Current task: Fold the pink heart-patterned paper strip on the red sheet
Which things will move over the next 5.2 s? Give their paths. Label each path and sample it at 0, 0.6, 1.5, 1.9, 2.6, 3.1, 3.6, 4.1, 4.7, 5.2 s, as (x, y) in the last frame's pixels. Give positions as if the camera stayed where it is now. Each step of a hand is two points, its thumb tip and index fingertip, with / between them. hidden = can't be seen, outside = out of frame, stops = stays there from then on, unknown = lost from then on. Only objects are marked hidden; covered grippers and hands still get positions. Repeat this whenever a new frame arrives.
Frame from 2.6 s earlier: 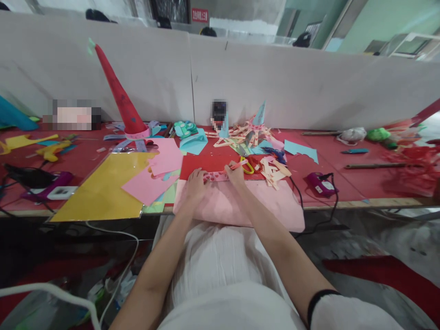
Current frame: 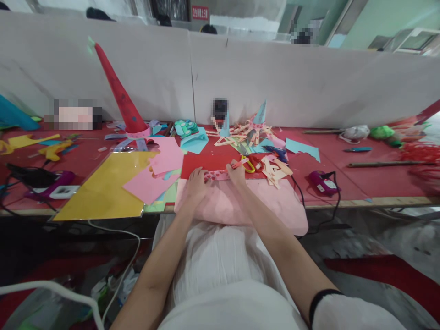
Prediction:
left hand: (207, 179)/(208, 173) (207, 178)/(208, 173) (208, 178)/(208, 173) (212, 182)/(209, 171) (212, 181)/(215, 171) stops

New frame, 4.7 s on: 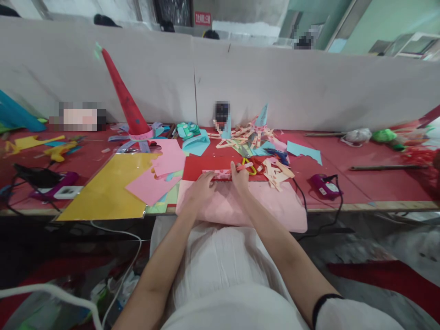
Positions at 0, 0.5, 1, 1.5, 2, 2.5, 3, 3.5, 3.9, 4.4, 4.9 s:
left hand: (214, 182)/(218, 173) (212, 182)/(217, 176) (209, 178)/(211, 171) (207, 179)/(209, 174) stops
right hand: (232, 162)/(234, 172) (230, 161)/(233, 170) (227, 162)/(231, 170) (226, 165)/(232, 171) (227, 166)/(232, 172) (225, 167)/(230, 173) (226, 169)/(231, 173) stops

